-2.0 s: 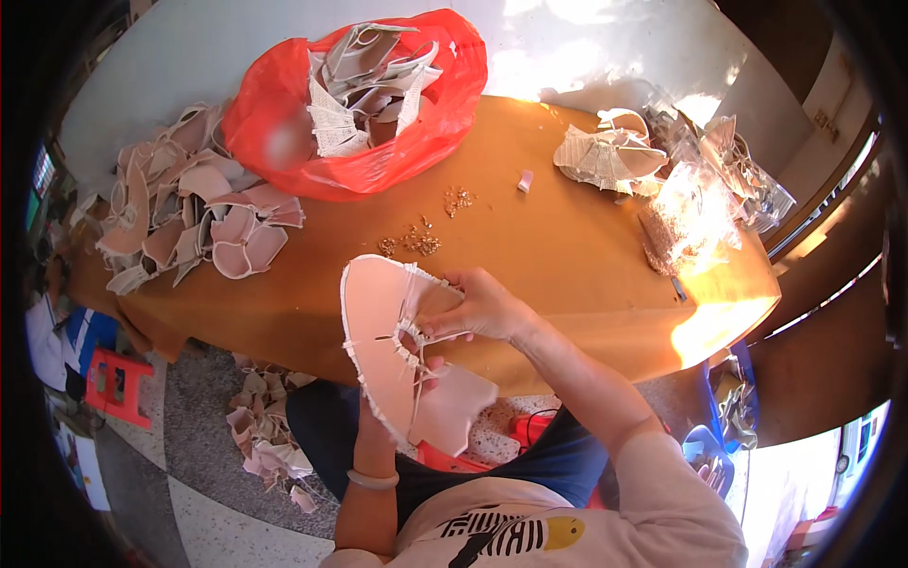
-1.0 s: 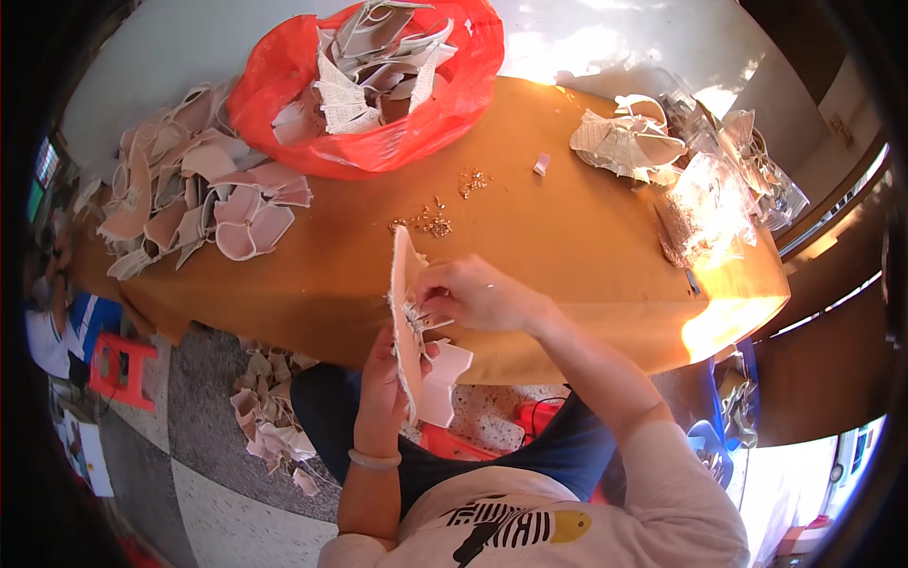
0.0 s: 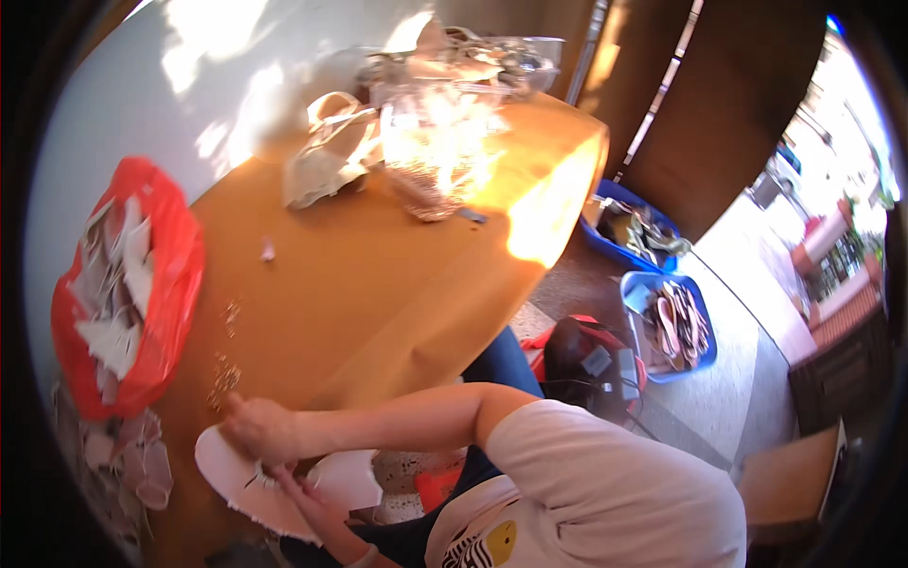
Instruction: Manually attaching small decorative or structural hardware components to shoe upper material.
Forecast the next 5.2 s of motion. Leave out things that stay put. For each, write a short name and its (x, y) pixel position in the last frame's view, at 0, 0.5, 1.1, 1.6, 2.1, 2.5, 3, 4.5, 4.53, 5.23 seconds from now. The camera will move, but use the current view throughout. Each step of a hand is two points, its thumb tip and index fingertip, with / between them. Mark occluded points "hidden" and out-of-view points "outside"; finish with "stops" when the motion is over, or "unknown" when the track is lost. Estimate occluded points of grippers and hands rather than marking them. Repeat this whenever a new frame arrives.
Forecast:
cream woven shoe upper with pink lining: (255, 480) (254, 425) (237, 448) (244, 450) (250, 449) (277, 437) (274, 443) (266, 465) (261, 470) (272, 460)
left hand: (282, 471)/(282, 460) (260, 464)/(263, 460) (244, 463)/(250, 461) (255, 458)/(255, 449) (267, 444)/(269, 439) (294, 440)/(295, 437) (294, 442)/(296, 432) (288, 468)/(272, 444) (284, 471)/(273, 445) (285, 464)/(270, 452)
right hand: (260, 448)/(254, 438) (222, 364)/(223, 356) (230, 371)/(229, 367) (257, 418)/(252, 414) (288, 430)/(283, 427) (319, 418)/(312, 418) (310, 430)/(302, 425) (293, 460)/(298, 449) (294, 464)/(297, 452) (306, 453)/(296, 447)

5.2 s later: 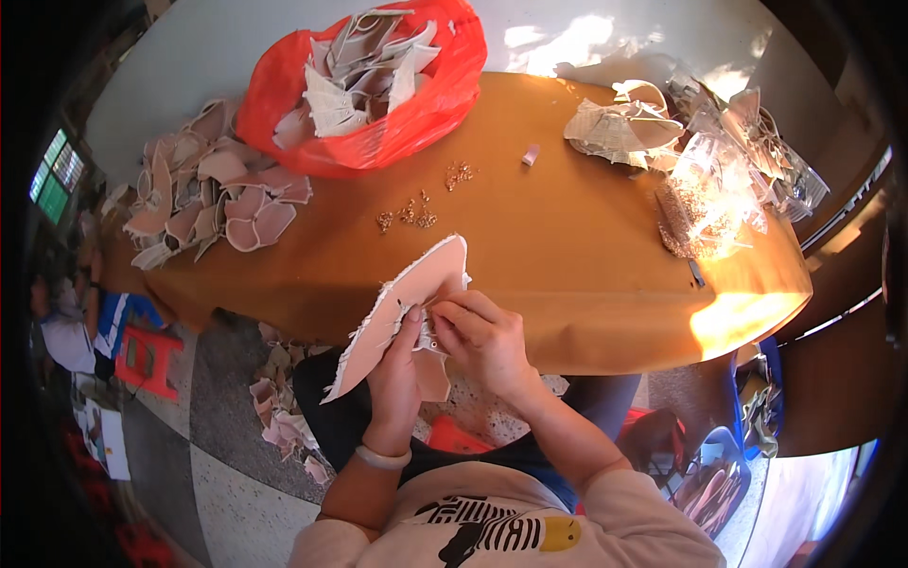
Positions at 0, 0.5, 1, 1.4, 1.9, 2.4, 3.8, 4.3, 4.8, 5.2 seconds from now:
cream woven shoe upper with pink lining: (406, 301) (406, 323) (382, 316) (391, 311) (386, 303) (386, 301) (407, 299) (394, 296) (400, 312) (414, 319)
left hand: (413, 313)/(407, 294) (414, 319)/(417, 308) (387, 331)/(390, 327) (388, 325)/(396, 326) (390, 315)/(393, 312) (390, 314)/(388, 309) (412, 320)/(411, 308) (412, 318)/(412, 306) (414, 333)/(412, 327) (412, 337)/(411, 328)
right hand: (442, 322)/(440, 310) (438, 343)/(430, 325) (460, 228)/(458, 222) (450, 217)/(449, 216) (465, 218)/(464, 218) (453, 224)/(455, 224) (463, 212)/(460, 205) (422, 311)/(422, 303) (419, 318)/(421, 307) (446, 230)/(446, 227)

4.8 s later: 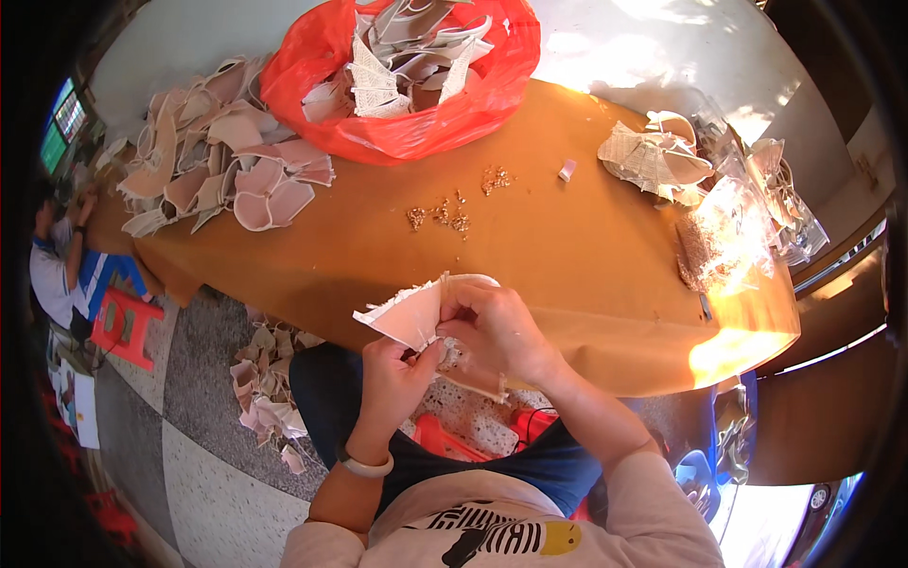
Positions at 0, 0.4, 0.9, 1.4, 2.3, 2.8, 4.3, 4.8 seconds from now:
cream woven shoe upper with pink lining: (426, 319) (437, 328) (416, 312) (418, 319) (441, 313) (435, 298) (475, 279) (517, 234)
left hand: (438, 343)/(434, 336) (435, 347)/(433, 337) (439, 342)/(435, 329) (438, 349)/(437, 340) (427, 337)/(433, 330) (450, 337)/(454, 324) (467, 341)/(444, 277) (466, 292)/(466, 285)
right hand: (447, 328)/(451, 317) (476, 237)/(476, 233) (442, 330)/(441, 327) (441, 318)/(448, 310) (478, 254)/(480, 251) (453, 331)/(456, 324) (529, 315)/(507, 305) (586, 264)/(563, 268)

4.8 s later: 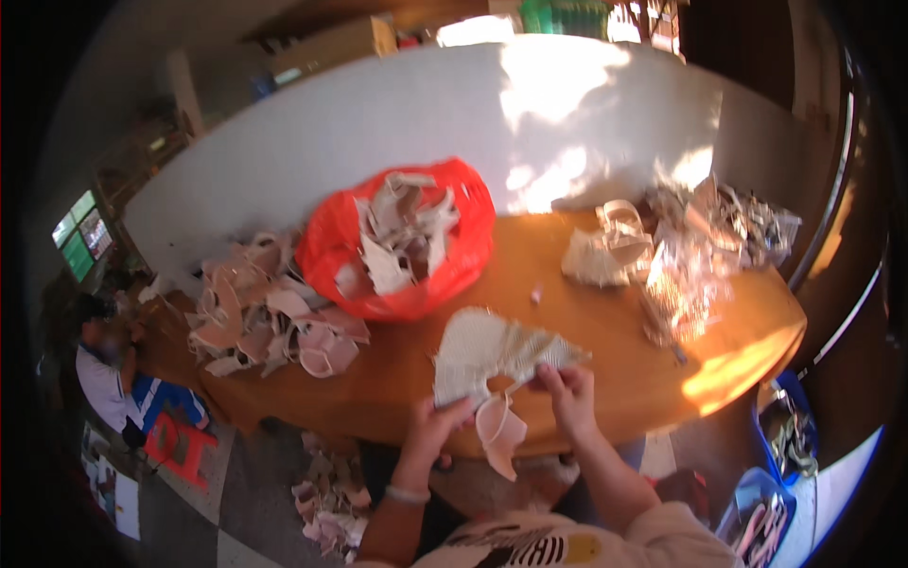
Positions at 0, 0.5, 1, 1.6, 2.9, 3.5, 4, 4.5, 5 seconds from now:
cream woven shoe upper with pink lining: (490, 358) (534, 352) (521, 356) stops
left hand: (470, 400)/(471, 396) (512, 386)/(503, 356) (556, 410)/(548, 377) (564, 407)/(548, 374) (563, 411)/(546, 375) (573, 408)/(555, 373) (577, 415)/(557, 376) (573, 417)/(554, 373) (568, 419)/(553, 374)
right hand: (544, 364)/(532, 370) (571, 363)/(588, 342) (512, 321)/(514, 320) (558, 372)/(558, 370) (530, 329)/(531, 329) (502, 318)/(501, 317) (502, 312)/(501, 311) (560, 360)/(557, 357) (554, 364)/(551, 362)

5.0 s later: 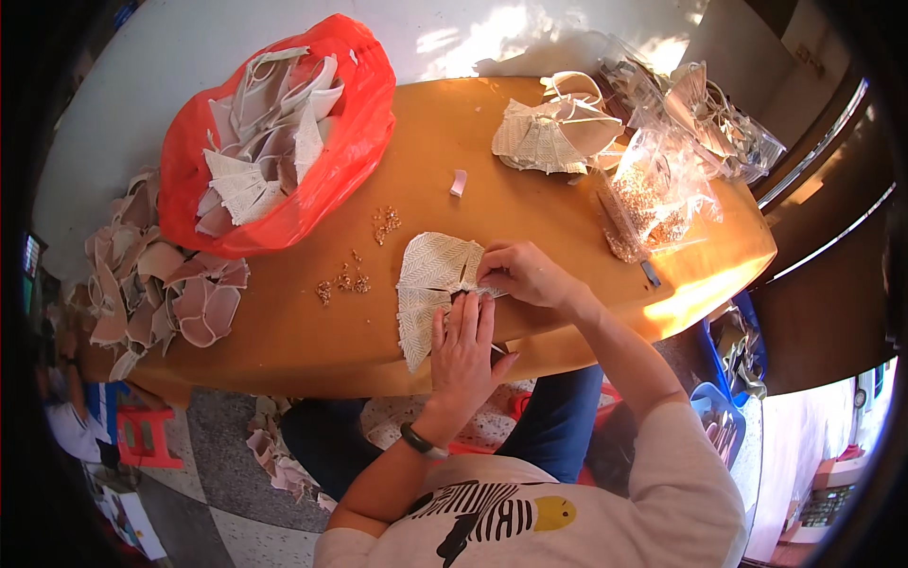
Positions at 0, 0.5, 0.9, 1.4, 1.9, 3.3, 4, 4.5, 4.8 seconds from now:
right hand: (488, 283)/(484, 279) (481, 283)/(483, 273) (491, 284)/(486, 279) (480, 280)/(472, 273) (485, 285)/(480, 278) (404, 222)/(403, 219) (485, 269)/(480, 263) (497, 266)/(492, 259) (493, 262)/(490, 256)

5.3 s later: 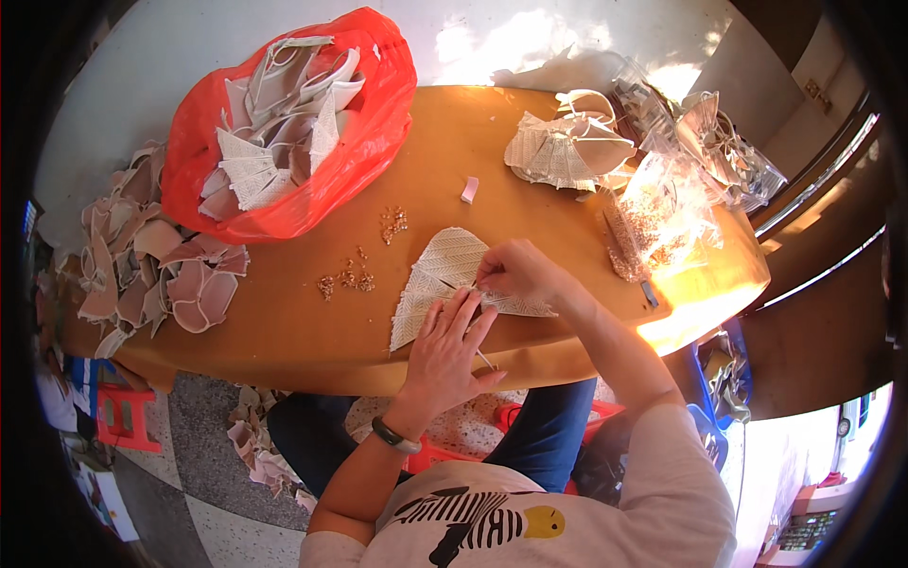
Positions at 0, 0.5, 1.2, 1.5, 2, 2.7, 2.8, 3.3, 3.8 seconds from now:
right hand: (486, 286)/(483, 278) (473, 269)/(474, 256) (455, 253)/(455, 248) (467, 279)/(464, 273) (466, 280)/(463, 273) (417, 219)/(418, 214) (415, 217)/(414, 213) (452, 196)/(453, 196) (458, 252)/(455, 256)

